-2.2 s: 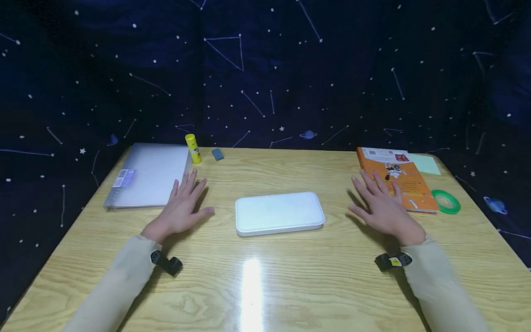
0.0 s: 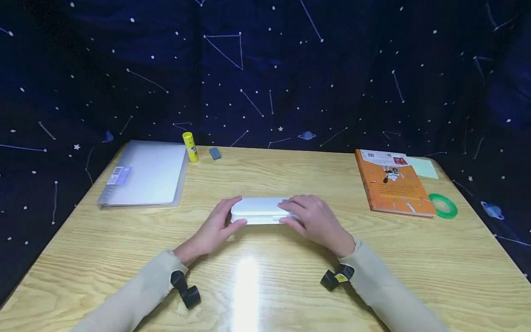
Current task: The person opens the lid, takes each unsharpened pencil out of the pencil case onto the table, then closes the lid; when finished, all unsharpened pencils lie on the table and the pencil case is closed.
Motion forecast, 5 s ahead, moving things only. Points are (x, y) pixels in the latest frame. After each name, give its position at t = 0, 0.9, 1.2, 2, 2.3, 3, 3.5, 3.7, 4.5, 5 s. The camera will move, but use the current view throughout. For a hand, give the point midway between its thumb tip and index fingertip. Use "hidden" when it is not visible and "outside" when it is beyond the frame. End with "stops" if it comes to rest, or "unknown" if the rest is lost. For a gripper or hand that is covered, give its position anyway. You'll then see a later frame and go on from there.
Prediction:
white pencil case: (270, 210) (274, 214) (281, 211) stops
dark striped pencil: hidden hidden hidden hidden hidden (273, 212) (303, 204) (334, 209) (360, 220) (363, 220)
right hand: (285, 212) (288, 206) (293, 183) (296, 156) (302, 179) (297, 215) (323, 210) (353, 213) (376, 220) (332, 210)

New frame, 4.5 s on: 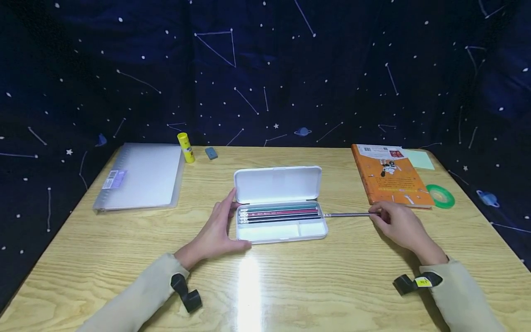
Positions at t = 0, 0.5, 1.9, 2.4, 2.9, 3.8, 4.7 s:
red striped pencil: (273, 213) (273, 213) (276, 212) (318, 212) (360, 216) stops
right hand: (375, 214) (330, 206) (297, 210) (334, 213) (375, 220) (368, 215) (310, 209)

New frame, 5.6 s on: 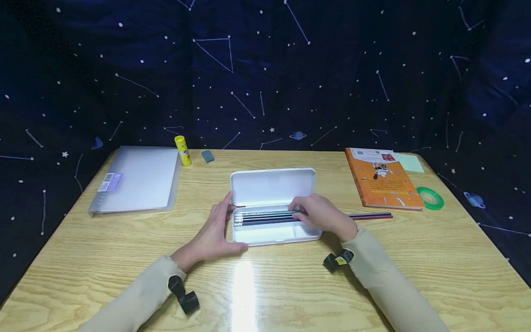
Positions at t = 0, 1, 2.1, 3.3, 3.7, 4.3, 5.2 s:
green pencil: (269, 213) (302, 209) (362, 226) (357, 221) stops
black pencil: hidden hidden (271, 213) (271, 213) (271, 213) (271, 214) (338, 211)
right hand: (297, 213) (330, 212) (386, 223) (346, 207) (308, 213) (292, 213) (356, 214)

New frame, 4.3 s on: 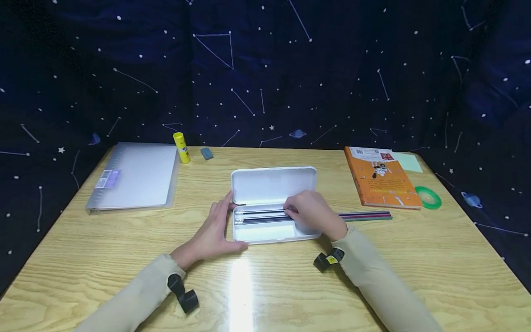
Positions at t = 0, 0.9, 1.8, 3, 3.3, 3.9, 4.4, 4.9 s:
black pencil: (270, 212) (338, 210) (368, 230) (360, 224) stops
dark blue pencil: hidden hidden (269, 218) (269, 218) (269, 218) (269, 216) (275, 210) (324, 209)
right hand: (291, 211) (355, 212) (387, 229) (324, 211) (305, 212) (292, 213) (299, 208) (345, 213)

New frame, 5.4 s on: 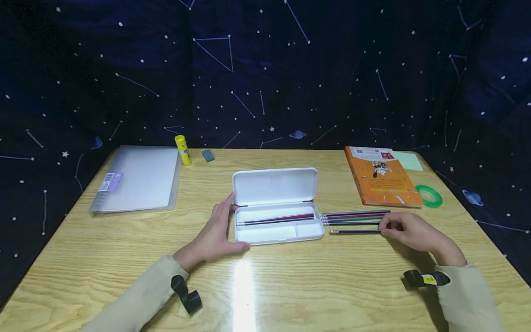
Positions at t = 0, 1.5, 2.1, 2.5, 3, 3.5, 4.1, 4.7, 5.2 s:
dark blue pencil: (366, 231) (368, 227) (368, 227) (368, 227) (368, 227) (368, 227) (366, 241) (362, 224) (361, 219)
red pencil: (276, 219) (276, 219) (271, 215) (274, 209) (336, 216) (373, 238) (369, 245) (363, 227) (361, 224)
right hand: (385, 230) (309, 210) (286, 214) (294, 209) (348, 218) (386, 238) (384, 245) (378, 227) (365, 218)

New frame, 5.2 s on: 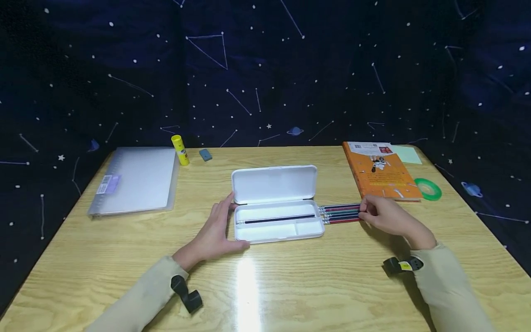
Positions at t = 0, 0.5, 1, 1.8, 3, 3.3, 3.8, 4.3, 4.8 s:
dark blue pencil: (275, 219) (275, 219) (271, 216) (322, 209) (364, 223) stops
red and white pencil: hidden hidden hidden (272, 221) (272, 221) (272, 221) (272, 222) (274, 222) (306, 221)
right hand: (364, 214) (313, 212) (289, 213) (337, 212) (338, 214) (309, 217) (302, 221) (300, 220) (332, 221)

